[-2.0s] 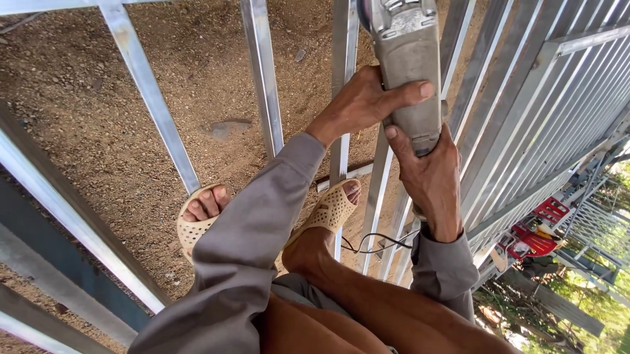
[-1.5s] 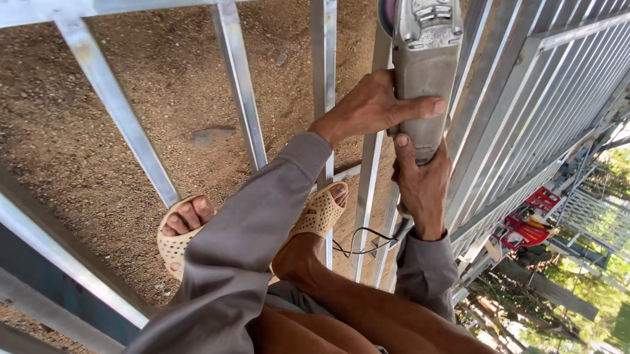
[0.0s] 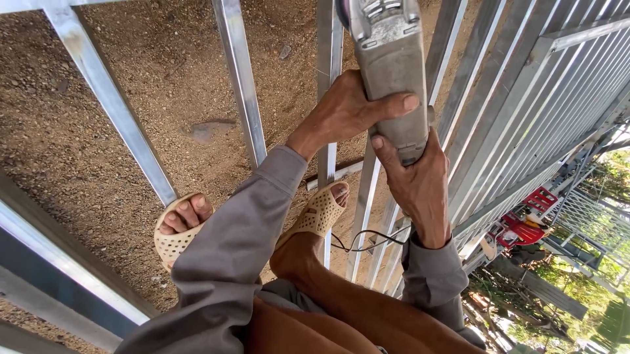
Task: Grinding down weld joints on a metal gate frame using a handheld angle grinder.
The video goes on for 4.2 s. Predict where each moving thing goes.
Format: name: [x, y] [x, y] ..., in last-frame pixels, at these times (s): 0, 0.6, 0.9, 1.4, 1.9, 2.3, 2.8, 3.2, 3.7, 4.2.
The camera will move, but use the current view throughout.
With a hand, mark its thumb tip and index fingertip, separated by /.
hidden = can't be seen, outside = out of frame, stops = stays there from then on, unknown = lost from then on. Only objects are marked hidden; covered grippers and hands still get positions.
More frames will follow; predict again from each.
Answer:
grey corded angle grinder: [394, 71] [465, 84] [468, 65] [442, 60] [445, 60] [447, 57] [450, 58] stops
left hand: [414, 104]/[401, 106] [506, 134]/[463, 100] [521, 103]/[472, 92] [468, 82]/[442, 76] [471, 84]/[446, 82] [476, 80]/[454, 73] [477, 78]/[452, 72] [478, 77]/[456, 73] stops
right hand: [376, 141]/[399, 133] [428, 147]/[435, 144] [431, 129]/[440, 129] [420, 112]/[429, 114] [424, 113]/[436, 102] [422, 112]/[432, 113] [424, 111]/[435, 115] [424, 111]/[437, 115] [422, 111]/[437, 114] [427, 110]/[443, 111]

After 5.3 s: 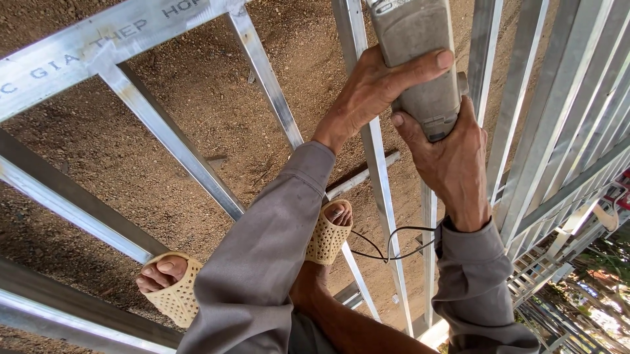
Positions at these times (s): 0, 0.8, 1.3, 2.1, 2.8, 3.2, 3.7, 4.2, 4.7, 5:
grey corded angle grinder: [415, 41] [421, 28] [418, 47] [417, 45] [463, 140] [594, 215] [498, 93] outside outside outside
left hand: [441, 68]/[439, 49] [446, 56]/[440, 34] [444, 70]/[437, 50] [441, 70]/[438, 52] [526, 185]/[478, 159] outside/[616, 230] [572, 135]/[521, 91] [548, 16]/[484, 9] [539, 0]/outside [541, 8]/outside
right hand: [395, 120]/[434, 113] [397, 108]/[432, 101] [401, 118]/[435, 113] [398, 119]/[434, 118] [423, 211]/[451, 227] [536, 307]/[590, 293] [478, 177]/[513, 162] [491, 75]/[502, 51] [500, 58]/[500, 23] [474, 65]/[486, 50]

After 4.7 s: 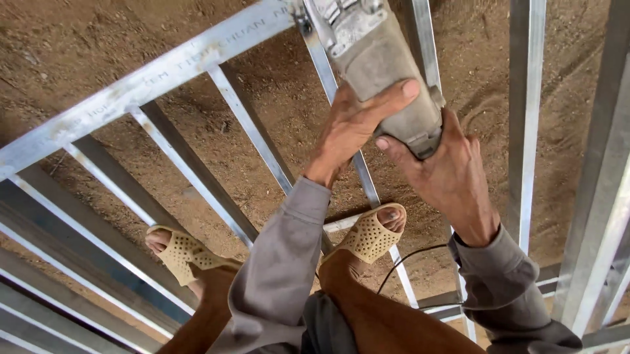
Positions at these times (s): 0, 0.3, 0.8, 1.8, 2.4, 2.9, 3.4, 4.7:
grey corded angle grinder: [376, 64] [370, 69] [365, 86] [377, 86] [370, 92] stops
left hand: [407, 95]/[395, 67] [403, 106]/[401, 72] [374, 120]/[393, 103] [385, 126]/[401, 95] [378, 128]/[395, 106] [378, 124]/[400, 95] [372, 126]/[395, 98] [377, 128]/[399, 95]
right hand: [382, 146]/[427, 99] [367, 147]/[412, 126] [351, 157]/[394, 147] [354, 159]/[398, 158] [350, 162]/[395, 157] [345, 160]/[394, 154] [349, 161]/[399, 152] [345, 166]/[399, 147]

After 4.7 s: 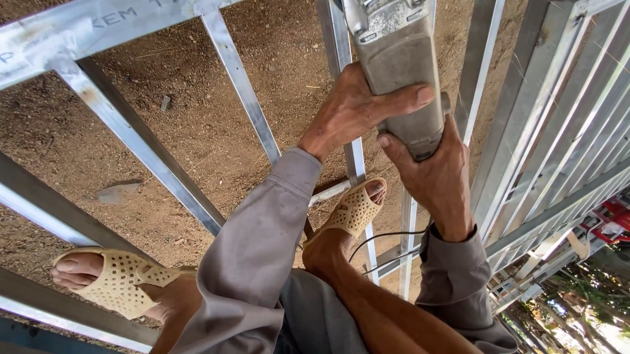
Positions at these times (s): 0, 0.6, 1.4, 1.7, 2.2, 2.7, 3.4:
grey corded angle grinder: [400, 65] [405, 57] [409, 52] [407, 51] [407, 49] [409, 49] [403, 61]
left hand: [424, 99]/[419, 69] [425, 94]/[420, 70] [430, 92]/[424, 66] [428, 93]/[424, 64] [426, 90]/[429, 67] [426, 89]/[430, 62] [427, 97]/[430, 71]

